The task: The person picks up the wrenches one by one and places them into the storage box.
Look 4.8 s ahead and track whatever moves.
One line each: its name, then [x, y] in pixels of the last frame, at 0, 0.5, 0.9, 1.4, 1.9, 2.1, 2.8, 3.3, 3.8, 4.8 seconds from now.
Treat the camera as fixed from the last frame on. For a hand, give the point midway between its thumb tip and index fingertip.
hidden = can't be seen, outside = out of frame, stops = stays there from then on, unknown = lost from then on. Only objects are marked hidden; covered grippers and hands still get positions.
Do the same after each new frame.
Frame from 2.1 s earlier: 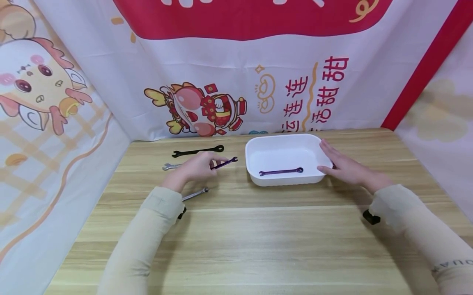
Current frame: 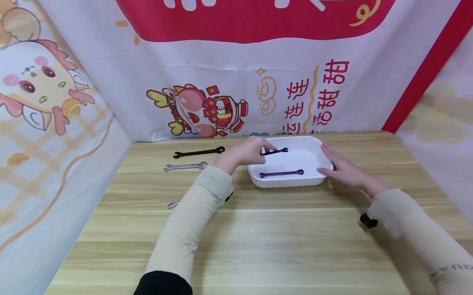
dark purple wrench: [268, 153] [273, 155] [276, 157] [279, 159] [280, 160] [280, 162] [282, 167] stops
left hand: [266, 155] [271, 157] [275, 159] [277, 161] [279, 164] stops

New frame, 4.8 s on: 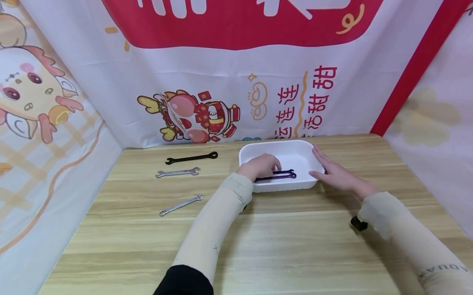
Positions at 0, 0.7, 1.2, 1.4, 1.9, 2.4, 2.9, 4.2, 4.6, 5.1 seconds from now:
left hand: [272, 171] [271, 162] [266, 155] [262, 152] [251, 150] [239, 156] [224, 168] [186, 193] [183, 197] [184, 200]

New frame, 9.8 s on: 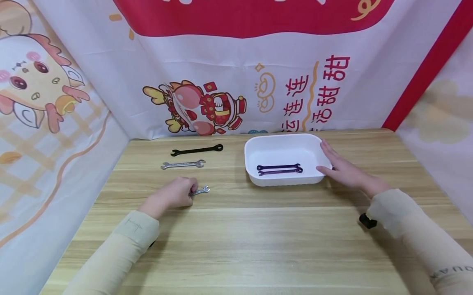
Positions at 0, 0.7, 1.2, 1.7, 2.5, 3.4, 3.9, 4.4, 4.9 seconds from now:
slim silver wrench: [189, 194] [188, 194] [189, 195] [188, 192] [189, 186] [199, 180] [203, 176] [211, 172] [220, 168]
left hand: [187, 195] [187, 196] [187, 196] [188, 193] [191, 184] [200, 178] [206, 172] [214, 169] [223, 168]

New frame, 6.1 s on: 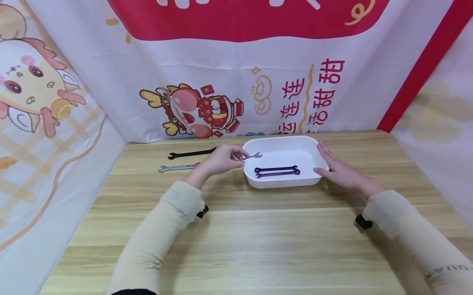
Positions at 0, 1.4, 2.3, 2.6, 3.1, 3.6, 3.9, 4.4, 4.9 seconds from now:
slim silver wrench: [242, 160] [266, 154] [271, 156] [272, 159] [272, 164] stops
left hand: [242, 161] [266, 156] [272, 156] [273, 159] [274, 163] stops

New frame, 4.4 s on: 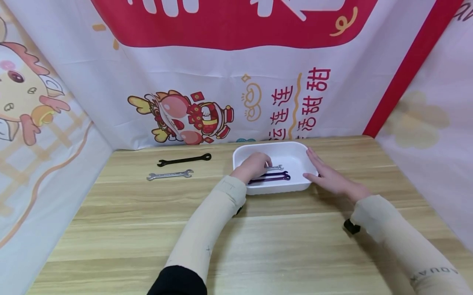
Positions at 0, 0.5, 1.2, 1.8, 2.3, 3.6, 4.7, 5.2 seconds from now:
left hand: [265, 168] [266, 169] [266, 169] [265, 159] [261, 152] [209, 148] [175, 170] [173, 170]

